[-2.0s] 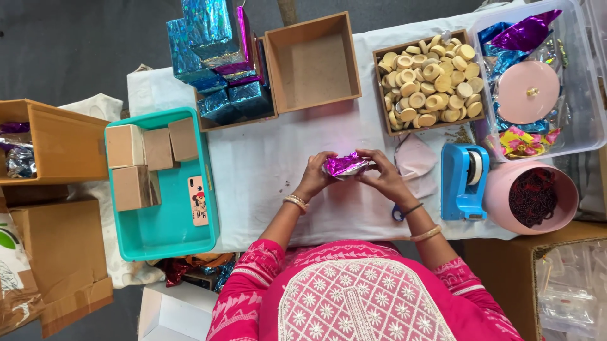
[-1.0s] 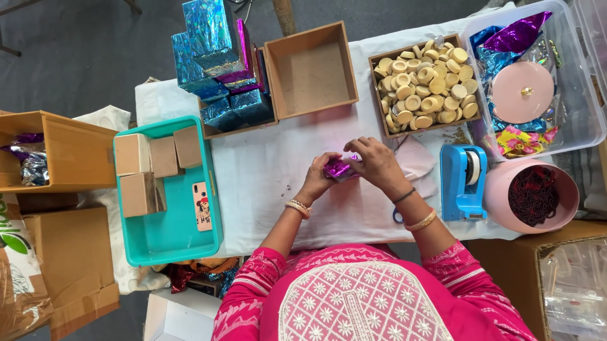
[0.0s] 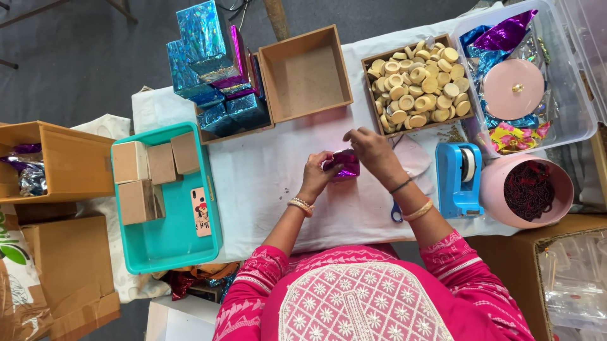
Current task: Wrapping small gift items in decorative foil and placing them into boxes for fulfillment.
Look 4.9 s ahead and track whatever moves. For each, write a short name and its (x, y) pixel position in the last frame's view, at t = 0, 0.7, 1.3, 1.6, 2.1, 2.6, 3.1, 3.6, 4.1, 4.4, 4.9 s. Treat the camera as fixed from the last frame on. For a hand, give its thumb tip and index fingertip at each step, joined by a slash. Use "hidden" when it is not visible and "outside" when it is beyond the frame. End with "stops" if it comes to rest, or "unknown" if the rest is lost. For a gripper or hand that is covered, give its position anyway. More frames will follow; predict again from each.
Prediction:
left hand: (341, 166)/(336, 157) (343, 163)/(341, 153) (342, 161)/(340, 155) (344, 159)/(340, 155) (345, 155)/(338, 155) (341, 154)/(339, 153) (330, 160)/(320, 153) (334, 170)/(324, 163) (332, 166)/(327, 148) stops
right hand: (351, 142)/(348, 139) (353, 159)/(358, 146) (363, 156)/(371, 150) (351, 169)/(363, 157) (355, 167)/(361, 156) (347, 165)/(349, 160) (346, 169)/(342, 164) (343, 173)/(345, 157) (348, 167)/(350, 152) (347, 161)/(351, 152) (345, 161)/(348, 153)

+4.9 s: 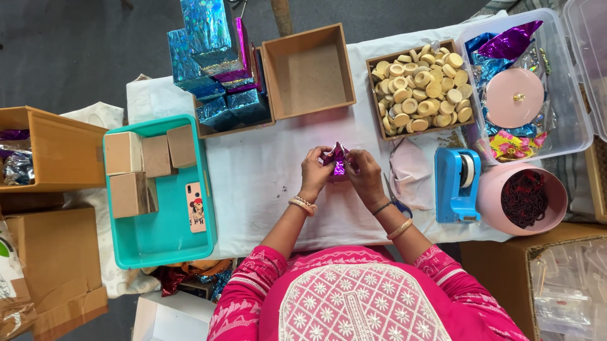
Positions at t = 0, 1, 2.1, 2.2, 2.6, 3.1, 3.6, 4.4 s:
left hand: (332, 162)/(330, 149) (334, 162)/(332, 149) (330, 169)/(326, 163) (330, 168)/(328, 163) (334, 172)/(337, 163) (335, 178)/(341, 164) stops
right hand: (346, 162)/(350, 154) (353, 168)/(354, 163) (342, 164)/(340, 159) (343, 165)/(342, 159) (346, 168)/(346, 153) (353, 157)/(352, 149) (342, 150)/(336, 145) (342, 165)/(336, 158)

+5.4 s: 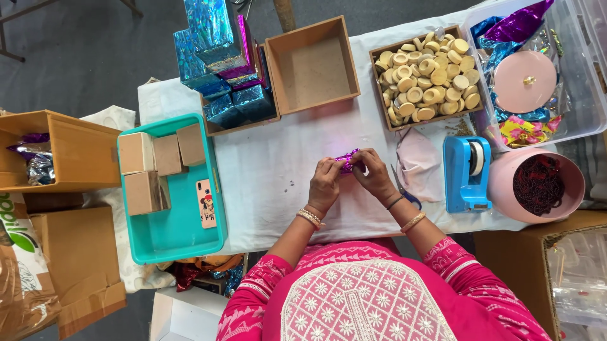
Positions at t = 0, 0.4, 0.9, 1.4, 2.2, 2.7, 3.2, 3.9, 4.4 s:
right hand: (356, 165)/(354, 159) (355, 174)/(351, 166) (355, 177)/(349, 171) (358, 175)/(355, 159) (365, 169)/(356, 158) (504, 197)/(509, 190) (478, 194)/(477, 194) (480, 194)/(481, 194) (474, 208)/(481, 206)

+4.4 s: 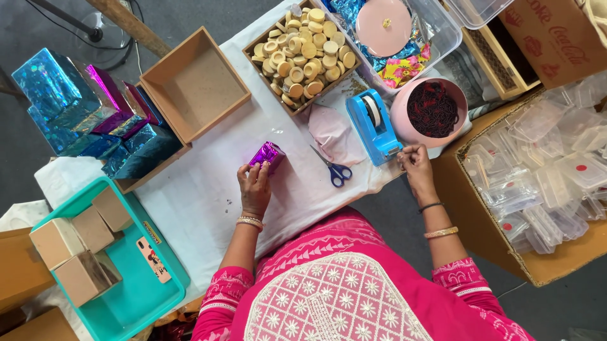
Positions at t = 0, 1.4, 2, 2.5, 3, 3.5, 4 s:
left hand: (265, 175)/(267, 162) (269, 176)/(270, 168) (268, 176)/(269, 170) (267, 175)/(267, 169) (278, 164)/(262, 149) (239, 174)/(242, 168) (259, 176)/(235, 163)
right hand: (400, 153)/(404, 150) (268, 163)/(275, 158) (276, 165)/(271, 156) (275, 163)/(272, 157) (280, 164)/(274, 152) (295, 174)/(295, 163) (267, 159)/(261, 135)

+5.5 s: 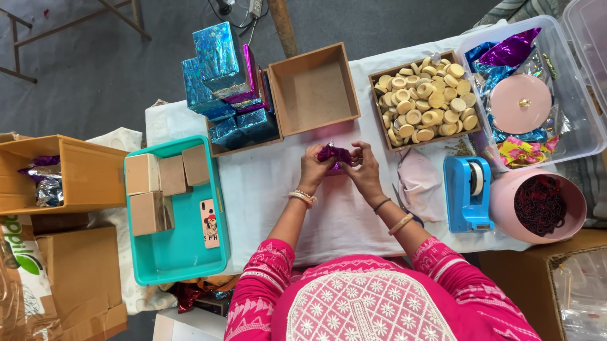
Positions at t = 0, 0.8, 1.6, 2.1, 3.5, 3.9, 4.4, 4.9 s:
left hand: (335, 158)/(330, 151) (333, 163)/(330, 161) (345, 173)/(342, 161) (345, 175)/(343, 158) (326, 171)/(312, 159) (324, 163)/(319, 161) (323, 158)/(319, 156) (325, 165)/(323, 161)
right hand: (340, 162)/(353, 144) (337, 158)/(344, 139) (345, 155)/(348, 144) (346, 161)/(350, 148) (340, 168)/(334, 161) stops

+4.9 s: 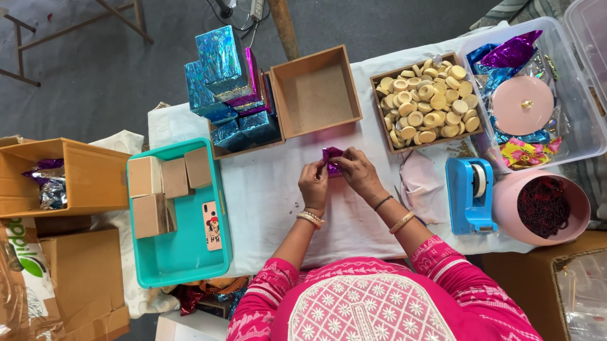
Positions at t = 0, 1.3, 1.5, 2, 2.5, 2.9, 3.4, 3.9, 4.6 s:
left hand: (325, 167)/(323, 163) (331, 176)/(336, 162) (332, 179)/(336, 164) (333, 179)/(336, 166) (334, 178)/(337, 166) (334, 180)/(337, 167) (327, 171)/(332, 156) (327, 173)/(332, 165) (327, 172)/(329, 166)
right hand: (342, 168)/(332, 159) (345, 163)/(344, 148) (350, 155)/(342, 145) (342, 146)/(340, 142) (339, 164)/(334, 157) (344, 174)/(338, 162) (343, 172)/(339, 164) (341, 171)/(340, 164) (337, 168)/(334, 159)

